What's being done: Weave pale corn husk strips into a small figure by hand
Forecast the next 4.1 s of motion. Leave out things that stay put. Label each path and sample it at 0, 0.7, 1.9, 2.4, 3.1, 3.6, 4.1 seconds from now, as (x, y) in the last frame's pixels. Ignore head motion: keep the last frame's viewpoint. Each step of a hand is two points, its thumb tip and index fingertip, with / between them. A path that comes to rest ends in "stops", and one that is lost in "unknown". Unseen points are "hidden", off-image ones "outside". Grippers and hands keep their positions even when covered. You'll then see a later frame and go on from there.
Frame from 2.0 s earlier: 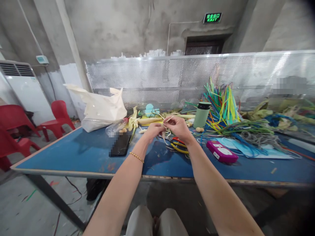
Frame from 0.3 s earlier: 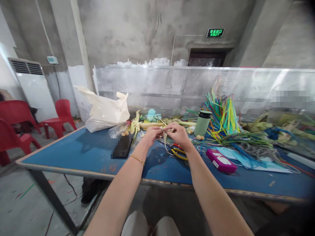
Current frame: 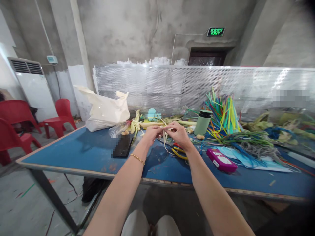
pale woven corn husk figure: (164, 129) (165, 129) (157, 130) (158, 127) (163, 128) stops
left hand: (166, 129)/(163, 130) (167, 129)/(164, 130) (160, 122)/(157, 125) (159, 124)/(155, 126) (166, 126)/(163, 128) (167, 128)/(164, 130) (167, 129)/(164, 131)
right hand: (164, 130)/(163, 130) (166, 130)/(164, 130) (158, 133)/(160, 132) (168, 127)/(163, 123) (164, 127)/(164, 129) (164, 128)/(166, 129) (165, 128)/(166, 129)

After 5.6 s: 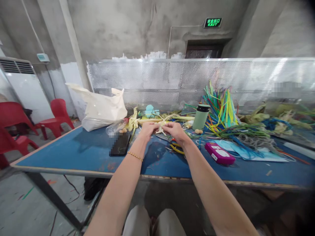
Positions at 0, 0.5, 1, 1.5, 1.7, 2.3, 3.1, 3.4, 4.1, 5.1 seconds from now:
left hand: (162, 126)/(158, 128) (156, 125)/(154, 127) (165, 130)/(162, 132) (165, 132)/(163, 132) (166, 131)/(164, 131) (166, 131)/(163, 126) (167, 131)/(164, 126) (166, 131)/(163, 128) (165, 132)/(163, 127) (167, 128)/(163, 131)
right hand: (159, 127)/(163, 129) (162, 128)/(161, 127) (164, 122)/(165, 125) (164, 125)/(164, 127) (164, 126)/(164, 127) (165, 126)/(164, 128) (162, 124)/(164, 128) (161, 124)/(165, 132) (160, 127)/(163, 131) (161, 124)/(165, 128)

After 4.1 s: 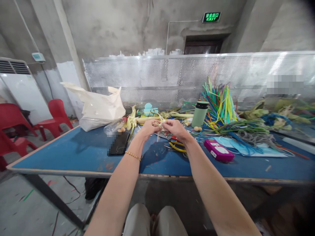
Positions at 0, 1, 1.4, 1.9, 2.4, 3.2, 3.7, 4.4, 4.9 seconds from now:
left hand: (163, 130)/(162, 125) (165, 127)/(162, 129) (161, 124)/(158, 126) (159, 127)/(158, 128) (159, 128)/(159, 129) (162, 126)/(160, 127) stops
right hand: (158, 126)/(162, 129) (159, 123)/(164, 126) (163, 123)/(164, 123) (169, 119)/(165, 122) (165, 120)/(165, 121) (162, 125)/(163, 128) (163, 125)/(163, 128) (161, 124)/(162, 128) (162, 125)/(164, 129)

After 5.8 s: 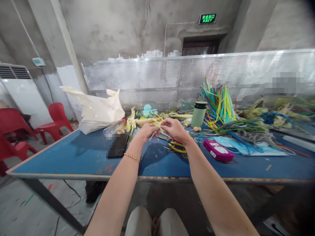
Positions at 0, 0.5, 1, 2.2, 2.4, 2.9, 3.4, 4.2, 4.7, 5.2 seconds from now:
left hand: (161, 130)/(159, 130) (160, 130)/(158, 132) (160, 134)/(159, 134) (163, 127)/(158, 128) (164, 128)/(160, 129) (164, 128)/(161, 128) (164, 129)/(159, 131) (160, 124)/(157, 125) stops
right hand: (160, 127)/(162, 127) (159, 127)/(161, 127) (160, 129)/(161, 131) (163, 118)/(164, 125) (160, 122)/(163, 126) (162, 120)/(165, 124) (165, 120)/(165, 122) (166, 119)/(165, 123) (158, 128)/(161, 133) (158, 128)/(162, 132)

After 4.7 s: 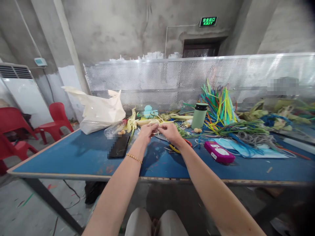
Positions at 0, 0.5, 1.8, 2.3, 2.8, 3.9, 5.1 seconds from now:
left hand: (161, 124)/(155, 127) (160, 125)/(155, 127) (162, 125)/(158, 128) (166, 123)/(163, 127) (167, 124)/(161, 129) (168, 132)/(160, 135) (168, 134)/(164, 136)
right hand: (158, 129)/(162, 134) (159, 129)/(162, 133) (166, 119)/(166, 125) (161, 123)/(165, 126) (162, 124)/(164, 125) (161, 128)/(162, 130) (162, 127)/(163, 128)

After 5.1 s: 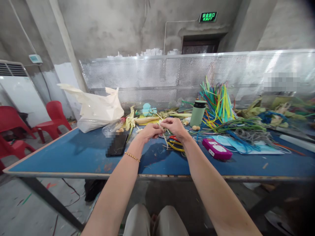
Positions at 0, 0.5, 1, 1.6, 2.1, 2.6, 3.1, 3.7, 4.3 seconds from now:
left hand: (166, 132)/(163, 133) (164, 129)/(161, 131) (159, 123)/(158, 125) (162, 126)/(157, 124) (160, 124)/(154, 125) (161, 124)/(155, 126) (158, 126)/(154, 127) (161, 123)/(154, 126) (161, 130)/(153, 134)

